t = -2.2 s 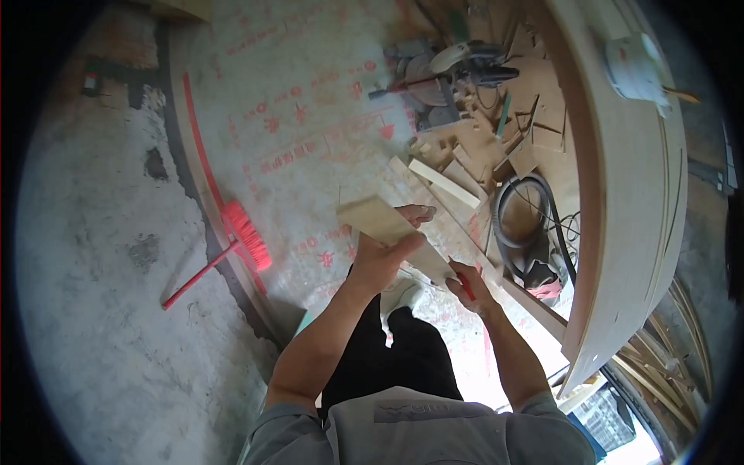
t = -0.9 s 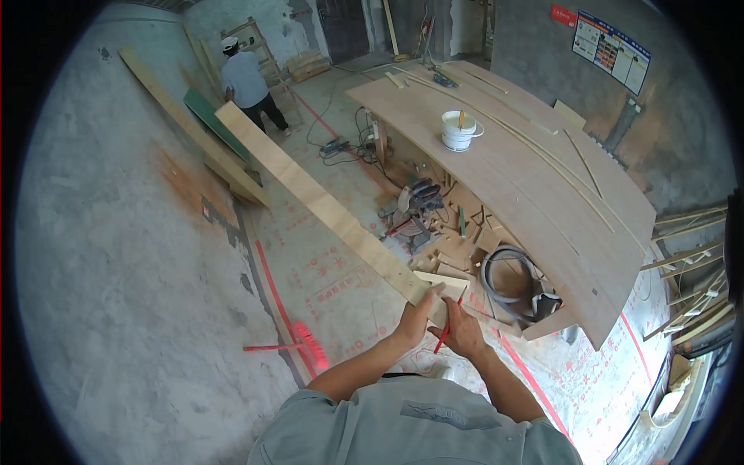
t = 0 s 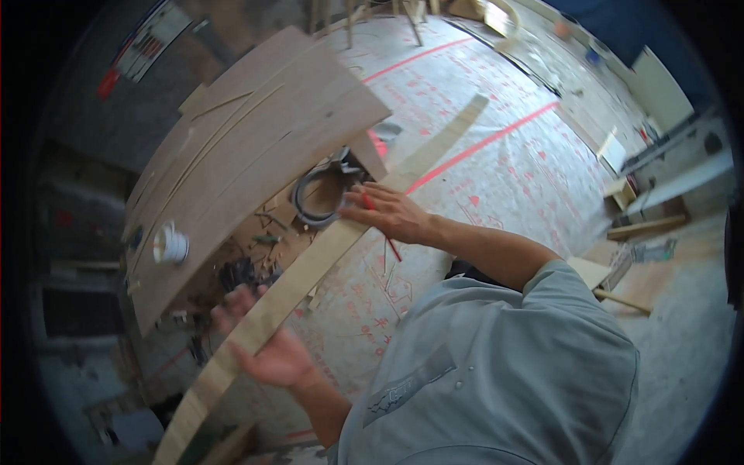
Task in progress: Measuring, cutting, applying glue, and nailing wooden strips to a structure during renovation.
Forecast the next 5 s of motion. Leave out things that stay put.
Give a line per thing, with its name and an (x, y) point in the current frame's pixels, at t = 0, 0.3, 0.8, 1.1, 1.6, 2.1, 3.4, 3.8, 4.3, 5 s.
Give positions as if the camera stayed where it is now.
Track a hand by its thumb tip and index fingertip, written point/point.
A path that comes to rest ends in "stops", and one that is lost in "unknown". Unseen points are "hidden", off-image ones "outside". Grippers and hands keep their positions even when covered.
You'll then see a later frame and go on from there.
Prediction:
long thin plywood strip: (316, 263) (423, 136) (464, 80) (428, 95) (423, 68) (415, 32) outside outside outside outside
red carpenter pencil: (380, 226) (495, 129) (582, 87) (590, 51) (589, 43) (582, 56) (488, 2) outside outside outside
left hand: (222, 350)/(214, 313) (218, 262)/(243, 232) (277, 125)/(280, 112) (310, 154)/(310, 147) (370, 55)/(356, 59) (370, 9)/(368, 10) outside outside outside outside
right hand: (369, 218)/(345, 207) (484, 114)/(478, 99) (579, 76)/(572, 65) (590, 41)/(578, 28) (585, 42)/(581, 32) (577, 58)/(576, 57) (485, 2)/(481, 0) outside outside outside

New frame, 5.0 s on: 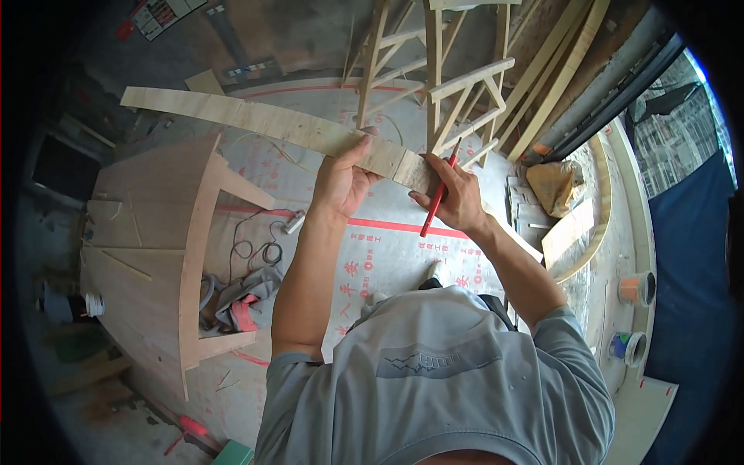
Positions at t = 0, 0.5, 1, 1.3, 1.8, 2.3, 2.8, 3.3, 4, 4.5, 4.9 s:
long thin plywood strip: (337, 139) (378, 162) (335, 218) (346, 252) (366, 228) (350, 230) (408, 251) (470, 250) (466, 210) (432, 208) (478, 150)
plywood strip offcut: hidden hidden (557, 223) (589, 256) (602, 312) (537, 393) (563, 382) (563, 382) hidden hidden hidden
red carpenter pencil: (439, 192) (442, 205) (606, 231) (598, 287) (523, 339) (498, 342) (479, 345) (546, 259) (554, 256) (549, 249) (524, 191)
left hand: (362, 137)/(370, 130) (382, 159)/(398, 149) (349, 223)/(361, 217) (342, 236)/(356, 240) (352, 234)/(363, 240) (334, 227)/(348, 240) (340, 255)/(340, 266) (341, 287)/(353, 285) (358, 274)/(361, 266) (434, 207)/(438, 194) (506, 164)/(503, 163)
right hand: (414, 197)/(427, 155) (414, 208)/(427, 163) (604, 208)/(612, 200) (598, 251)/(599, 239) (523, 330)/(525, 326) (457, 405)/(459, 407) (479, 341)/(472, 347) (546, 241)/(534, 235) (558, 239)/(553, 233) (542, 223)/(537, 221) (516, 182)/(518, 179)

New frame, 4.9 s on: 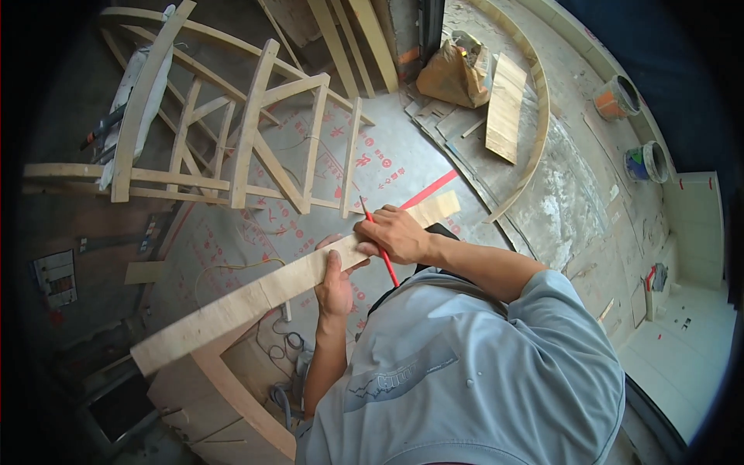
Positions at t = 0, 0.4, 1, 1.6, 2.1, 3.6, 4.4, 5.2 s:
long thin plywood strip: (296, 277) (216, 234) hidden hidden hidden hidden hidden hidden
red carpenter pencil: (380, 244) (443, 155) hidden hidden hidden hidden hidden hidden
left hand: (333, 252)/(337, 234) (206, 231)/(213, 210) unknown
right hand: (362, 252)/(365, 234) (421, 136)/(432, 137) unknown

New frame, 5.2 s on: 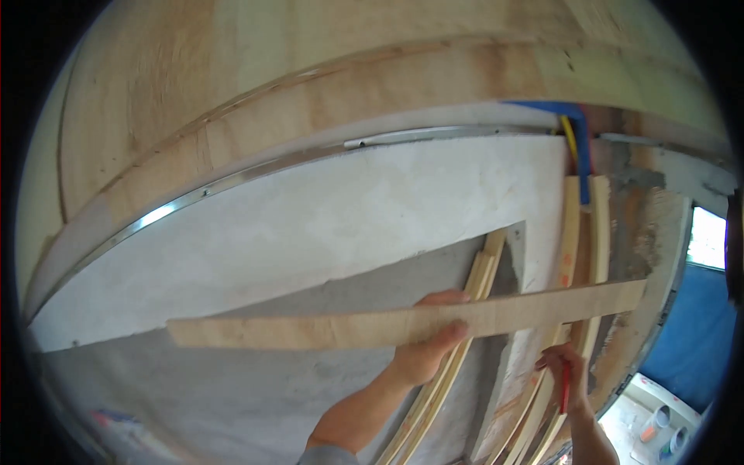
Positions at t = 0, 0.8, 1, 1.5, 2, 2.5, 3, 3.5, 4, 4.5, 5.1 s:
long thin plywood strip: (424, 323) (371, 401) (366, 438) (361, 443) (365, 415) (505, 427) (513, 434) (433, 341) (572, 248) (646, 133) (674, 130)
red carpenter pencil: (565, 386) hidden hidden hidden hidden hidden (602, 427) (606, 404) hidden hidden hidden
left hand: (461, 327)/(455, 297) (414, 387)/(419, 382) (410, 423)/(412, 420) (366, 431)/(369, 427) (368, 407)/(371, 397) (474, 446)/(479, 434) (520, 438)/(523, 422) (534, 381)/(537, 352) (446, 247)/(450, 195) (461, 124)/(469, 86) (483, 138)/(487, 102)
right hand: (553, 354)/(543, 355) (588, 452)/(586, 452) (580, 452)/(577, 453) (551, 454)/(548, 455) (532, 452)/(528, 450) outside (591, 414)/(583, 419) (603, 388)/(596, 390) unknown

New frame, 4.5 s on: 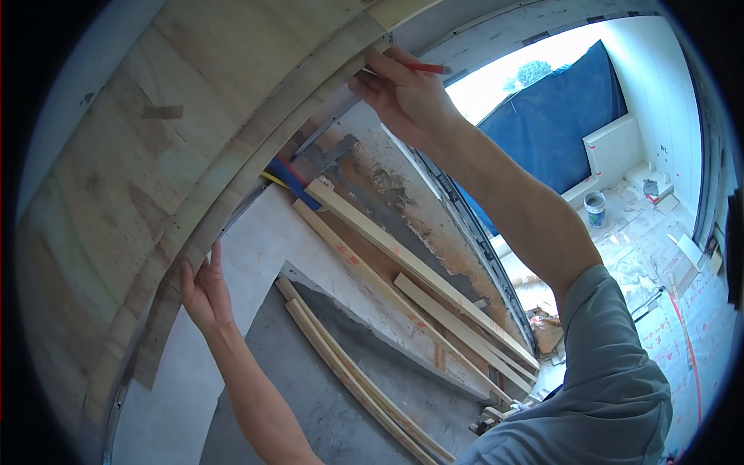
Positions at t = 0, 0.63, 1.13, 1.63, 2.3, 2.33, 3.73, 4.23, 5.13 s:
long thin plywood strip: (232, 192) (240, 174) (228, 175) (219, 177) (213, 186) (209, 186) (213, 186) (210, 187) (208, 190)
red carpenter pencil: (421, 67) (411, 71) (413, 76) (408, 78) (414, 74) (412, 72) (407, 83) (405, 86) (411, 74)
left hand: (182, 265)/(176, 239) (194, 262)/(185, 241) (180, 262)/(167, 240) (175, 257)/(158, 234) (179, 261)/(168, 236) stops
right hand: (372, 52)/(356, 44) (371, 50)/(349, 31) (375, 48)/(353, 30) (370, 48)/(348, 30) (376, 46)/(350, 29) (374, 46)/(349, 29) (371, 46)/(354, 43) (375, 47)/(358, 49) (371, 44)/(360, 46)

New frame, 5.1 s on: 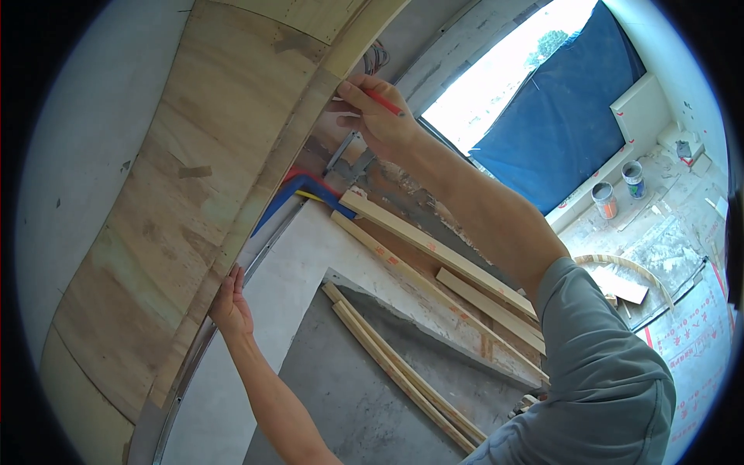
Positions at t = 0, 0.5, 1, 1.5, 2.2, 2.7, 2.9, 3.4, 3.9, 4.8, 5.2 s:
long thin plywood strip: (242, 227) (243, 225) (226, 261) (215, 281) (211, 288) (205, 295) (205, 295) (221, 265) (232, 249) stops
red carpenter pencil: (382, 101) (351, 106) (388, 70) (396, 61) (403, 58) (395, 58) (410, 52) (384, 79) (379, 95) (357, 94) (359, 88)
left hand: (229, 278)/(218, 261) (228, 278)/(216, 262) (213, 310)/(199, 297) (200, 336)/(189, 326) (185, 359)/(176, 350) (171, 398)/(163, 361) (163, 397)/(151, 353) (159, 396)/(146, 357) (158, 394)/(145, 360) (169, 367)/(158, 345) (212, 272)/(205, 246)
right hand: (341, 84)/(332, 88) (318, 93)/(325, 94) (349, 78)/(350, 76) (357, 70)/(357, 63) (361, 67)/(359, 62) (358, 64)/(351, 61) (367, 61)/(362, 58) (341, 78)/(334, 80) (343, 73)/(334, 77) (327, 77)/(325, 86) (325, 80)/(324, 91)

